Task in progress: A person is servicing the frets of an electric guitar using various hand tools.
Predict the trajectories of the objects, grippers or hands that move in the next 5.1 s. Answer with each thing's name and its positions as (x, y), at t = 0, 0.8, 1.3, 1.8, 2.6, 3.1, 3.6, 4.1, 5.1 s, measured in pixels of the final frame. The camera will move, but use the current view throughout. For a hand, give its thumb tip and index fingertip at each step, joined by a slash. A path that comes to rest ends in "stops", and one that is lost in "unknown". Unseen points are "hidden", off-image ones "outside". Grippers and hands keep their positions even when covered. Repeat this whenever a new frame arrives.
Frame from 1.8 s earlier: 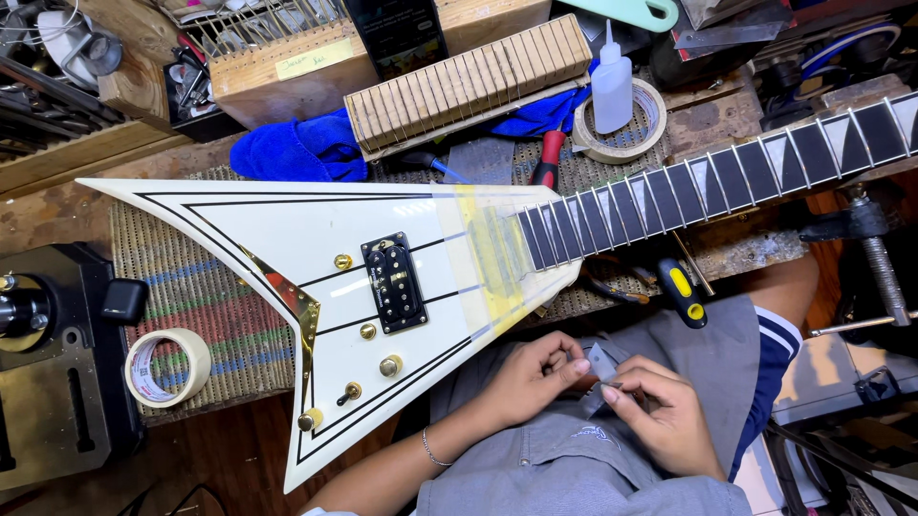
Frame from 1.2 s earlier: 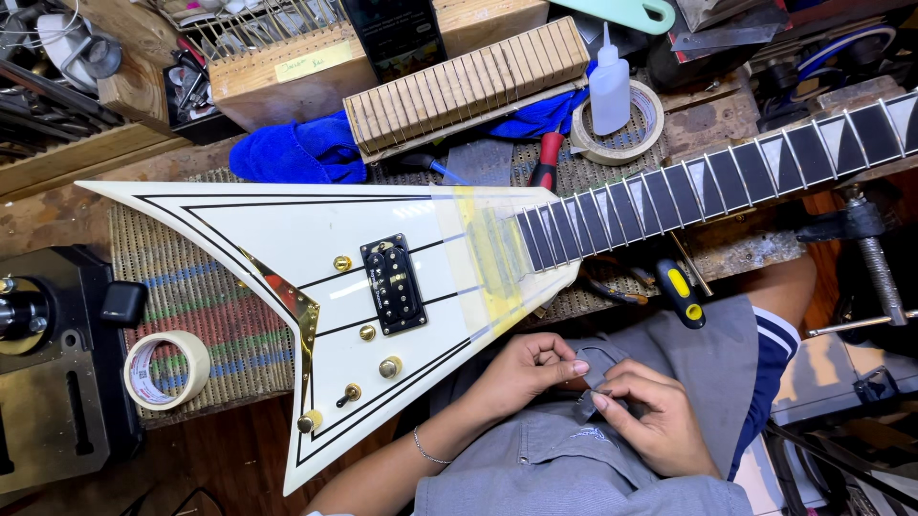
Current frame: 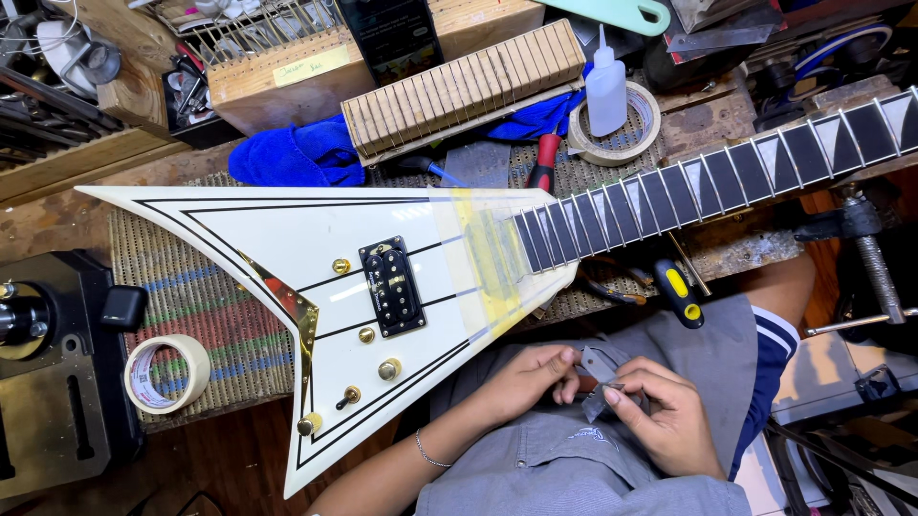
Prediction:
flat steel knife blade: (600, 367) (607, 364) (619, 350) (610, 348) (609, 348) (627, 347) (604, 353) (603, 353) (604, 338)
small gray sandpaper piece: (594, 400) (600, 399) (598, 370) (588, 368) (591, 375) (585, 378) (582, 363) (584, 367) hidden
left hand: (577, 355)/(574, 383) (563, 345)/(568, 349) (578, 369)/(590, 354) (566, 349)/(581, 351) (591, 389)/(584, 391) (586, 375)/(581, 372) (586, 371)/(581, 376) (569, 353)/(571, 366) (553, 347)/(544, 359)
right hand: (607, 389)/(608, 402) (616, 386)/(614, 397) (624, 374)/(619, 383) (614, 373)/(613, 383) (610, 373)/(608, 376) (636, 363)/(621, 371) (604, 381)/(601, 379) (608, 379)/(606, 384) (603, 356)/(610, 341)

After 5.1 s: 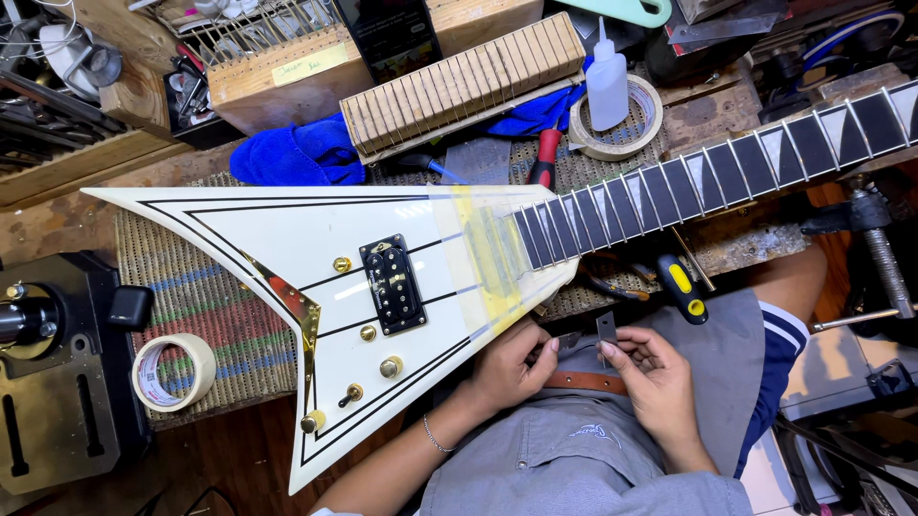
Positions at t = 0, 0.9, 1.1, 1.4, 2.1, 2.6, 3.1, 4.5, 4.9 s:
right hand: (606, 351)/(613, 336) (612, 351)/(615, 348) (616, 349)/(621, 347) (611, 354)/(623, 340) (607, 351)/(613, 354) (611, 350)/(614, 356) (609, 353)/(612, 356) (609, 351)/(607, 352) (610, 354)/(610, 316)

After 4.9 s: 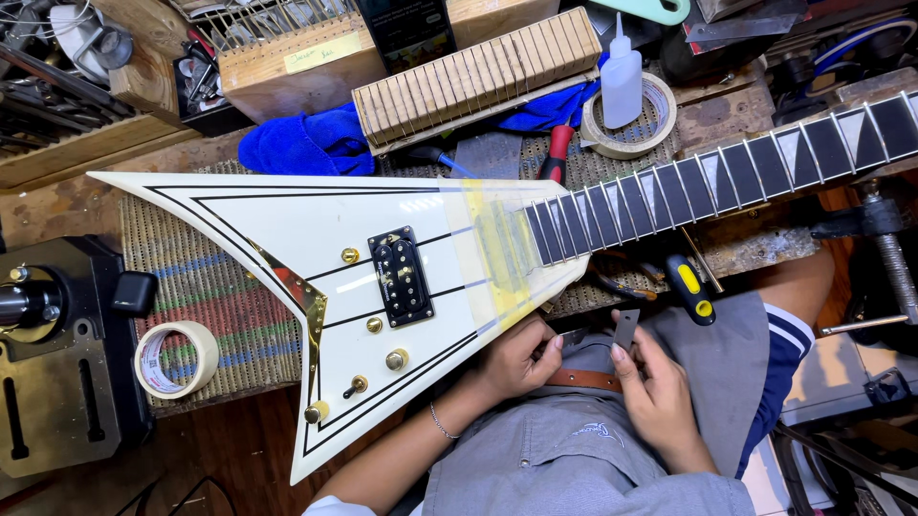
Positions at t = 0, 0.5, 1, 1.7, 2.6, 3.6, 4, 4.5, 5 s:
flat steel knife blade: (625, 331) (606, 337) (583, 342) (579, 343) (578, 335) (578, 320) hidden hidden hidden
left hand: (559, 337)/(548, 351) (559, 337)/(550, 348) (560, 335)/(549, 349) (565, 329)/(548, 347) (563, 329)/(555, 340) (564, 329)/(552, 341) (565, 328)/(553, 340) (567, 327)/(561, 335) (569, 323)/(564, 337)
right hand: (616, 353)/(616, 315) (600, 367)/(616, 314) (584, 367)/(587, 329) (583, 363)/(585, 330) (584, 358)/(585, 328) (590, 349)/(582, 321) (593, 344)/(588, 314) (595, 348)/(580, 321) (591, 348)/(578, 323)

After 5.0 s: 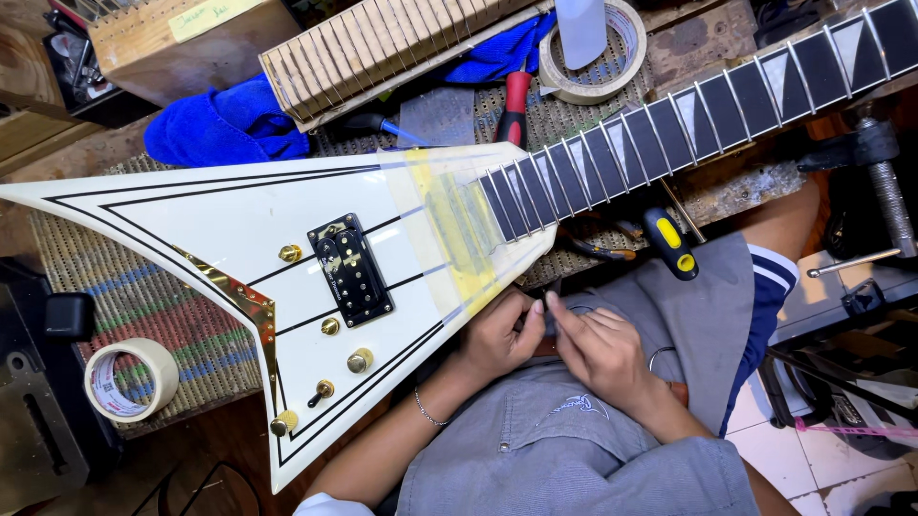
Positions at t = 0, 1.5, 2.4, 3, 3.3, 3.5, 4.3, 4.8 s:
flat steel knife blade: hidden hidden (604, 296) (601, 311) (595, 315) (597, 318) (621, 325) (605, 330)
left hand: (538, 300)/(535, 314) (533, 290)/(534, 303) (564, 332)/(570, 337) (580, 338)/(583, 320) (582, 335)/(583, 335) (584, 336)/(584, 336) (573, 323)/(577, 317) (583, 337)/(583, 335)
right hand: (565, 321)/(550, 296) (566, 303)/(558, 275) (614, 334)/(594, 317) (606, 337)/(595, 336) (597, 340)/(588, 340) (599, 342)/(589, 344) (631, 336)/(623, 338) (607, 345)/(604, 345)

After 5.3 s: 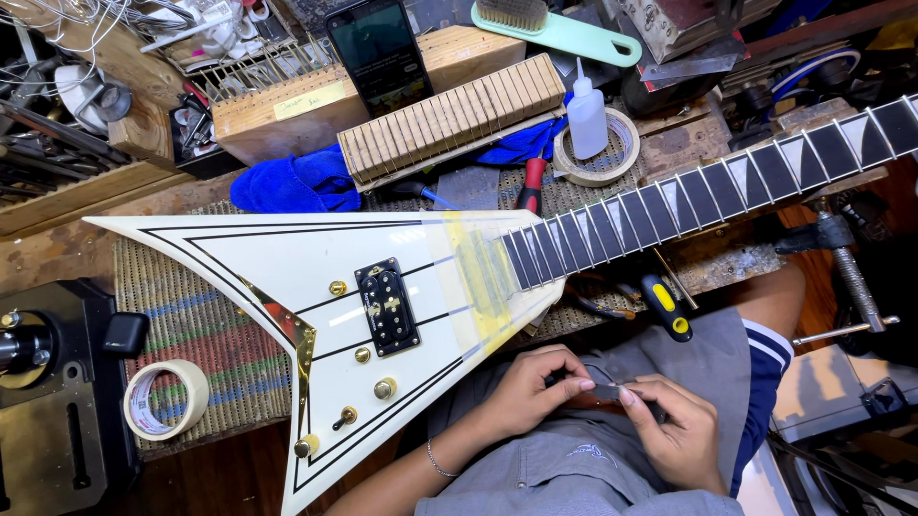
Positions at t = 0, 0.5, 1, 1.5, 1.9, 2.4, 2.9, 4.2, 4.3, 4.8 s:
small gray sandpaper piece: (604, 391) (601, 379) (605, 389) (600, 376) (597, 373) (597, 386) (606, 389) stops
left hand: (589, 381)/(588, 383) (586, 373)/(591, 366) (589, 379)/(590, 381) (582, 368)/(579, 377) (573, 361)/(575, 369) (589, 382)/(592, 379) (588, 380)/(588, 381) (588, 380)/(587, 384) stops
right hand: (624, 393)/(620, 395) (634, 386)/(627, 390) (626, 391)/(620, 391) (644, 384)/(639, 392) (630, 386)/(625, 392) (613, 392)/(611, 394) (628, 390)/(624, 391) (639, 381)/(630, 394) (636, 381)/(628, 394) (628, 387)/(621, 393)

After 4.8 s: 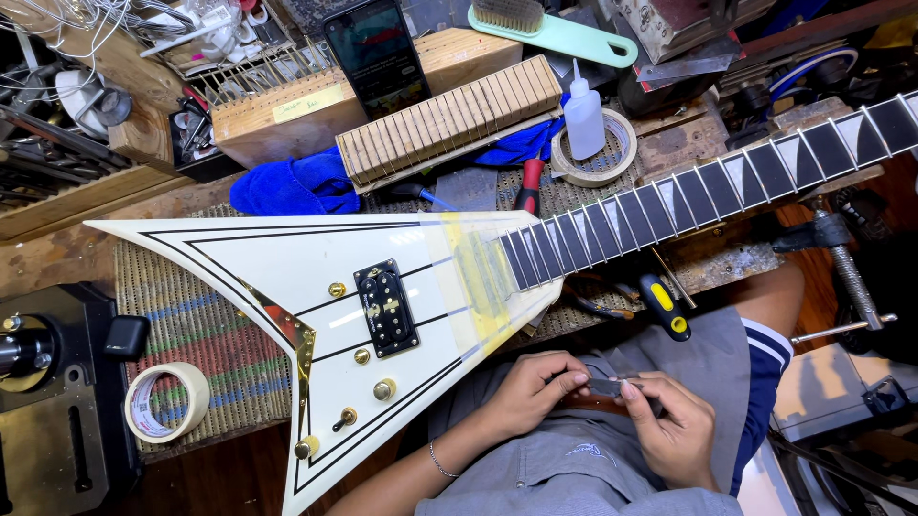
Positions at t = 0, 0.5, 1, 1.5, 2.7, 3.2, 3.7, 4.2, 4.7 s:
left hand: (586, 374)/(586, 388) (594, 389)/(598, 391) (593, 384)/(584, 405) (586, 372)/(582, 407) (593, 388)/(594, 405) (590, 383)/(595, 400) stops

